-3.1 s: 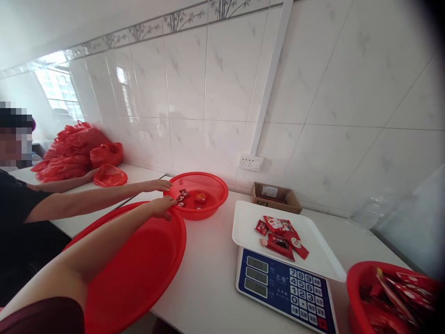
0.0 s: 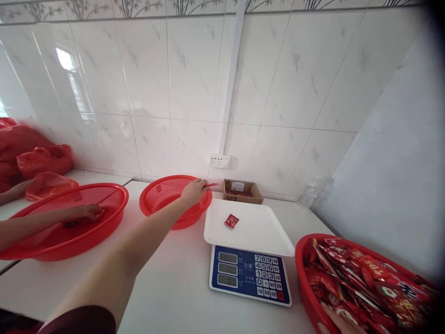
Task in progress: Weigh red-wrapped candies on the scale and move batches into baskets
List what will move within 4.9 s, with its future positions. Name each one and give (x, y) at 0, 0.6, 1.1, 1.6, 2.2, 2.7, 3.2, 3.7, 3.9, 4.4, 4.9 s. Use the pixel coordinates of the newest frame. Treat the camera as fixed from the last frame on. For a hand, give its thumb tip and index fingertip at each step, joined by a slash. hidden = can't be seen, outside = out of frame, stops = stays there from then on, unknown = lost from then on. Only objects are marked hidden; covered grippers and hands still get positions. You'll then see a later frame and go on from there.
red and white candy packet bunch: hidden hidden hidden hidden hidden hidden (360, 280) (331, 236) (265, 220) (249, 230) (249, 230)
left hand: (208, 186)/(208, 186) (240, 228)/(244, 229) (201, 212)/(204, 209) (202, 238)/(205, 237) (198, 236)/(200, 234) (199, 236)/(201, 234) (199, 236)/(201, 234) (199, 236)/(201, 235) (198, 235)/(200, 234) (197, 235)/(201, 235) (188, 221)/(181, 208)

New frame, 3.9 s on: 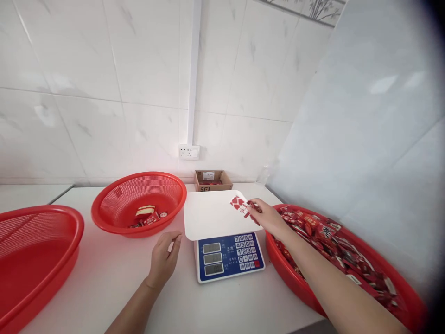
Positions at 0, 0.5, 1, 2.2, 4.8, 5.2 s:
red and white candy packet bunch: (241, 206) (226, 219) stops
small orange-red candy packet: hidden hidden hidden (308, 208) (227, 205) (227, 205)
left hand: (180, 238)/(182, 236) (179, 238)/(182, 237) (166, 225)/(155, 213) (171, 231)/(171, 226) stops
right hand: (248, 207)/(246, 206) (236, 205)/(237, 195) (304, 231)/(306, 220) (305, 206)/(305, 211) (293, 223)/(289, 215) (307, 210)/(299, 209)

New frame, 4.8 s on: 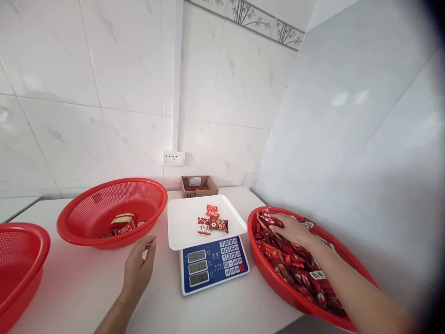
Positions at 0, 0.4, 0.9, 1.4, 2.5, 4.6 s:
red candy packet with white pattern: hidden (276, 216) (208, 212) (197, 216) stops
right hand: (273, 224)/(270, 217) (285, 212)/(278, 211) (216, 212)/(208, 210) (222, 208)/(219, 202) (275, 232)/(272, 234) (269, 266)/(265, 249)

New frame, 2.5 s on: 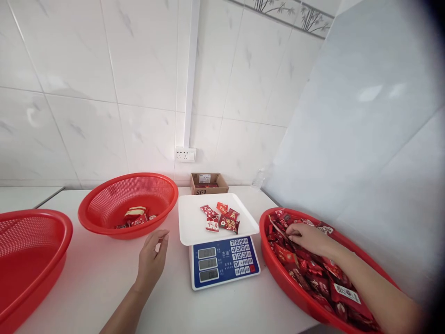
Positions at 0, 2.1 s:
right hand: (290, 234)/(286, 237) (284, 269)/(279, 251)

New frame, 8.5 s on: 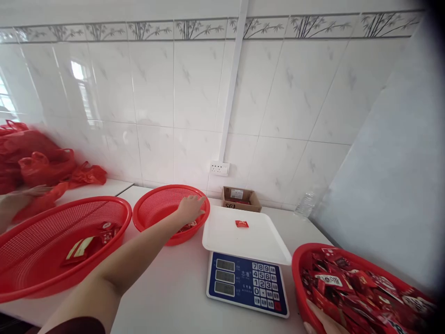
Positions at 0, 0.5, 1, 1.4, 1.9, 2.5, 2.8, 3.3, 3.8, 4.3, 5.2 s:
small orange-red candy packet: (242, 224) (247, 224) (201, 219) (154, 215) stops
long red packet with small red candy: hidden hidden hidden hidden hidden hidden hidden hidden hidden (412, 298) (244, 227)
left hand: (206, 210)/(208, 198) (240, 229)/(247, 229) (200, 228)/(204, 223) (201, 253)/(203, 250) (200, 252)/(201, 250) (198, 250)/(200, 248) (198, 250)/(200, 249) (199, 249)/(201, 248) (200, 252)/(202, 250) (200, 251)/(202, 249) (183, 230)/(179, 220)

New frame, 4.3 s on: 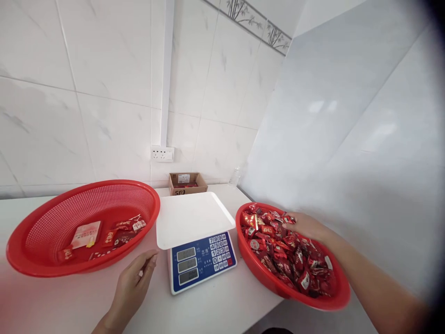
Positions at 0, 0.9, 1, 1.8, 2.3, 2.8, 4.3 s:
long red packet with small red candy: (289, 220) (197, 212) (200, 217) stops
left hand: (156, 260)/(157, 255) (127, 246)/(116, 234) (119, 246)/(112, 235) (141, 249)/(140, 238) (147, 253)/(146, 240) (150, 254)/(149, 244) (151, 254)/(152, 247)
right hand: (282, 222)/(281, 221) (196, 198)/(198, 193) (200, 197)/(202, 190) (262, 223)/(255, 213) (282, 227)/(274, 224) (291, 264)/(278, 238) (278, 220)/(276, 220)

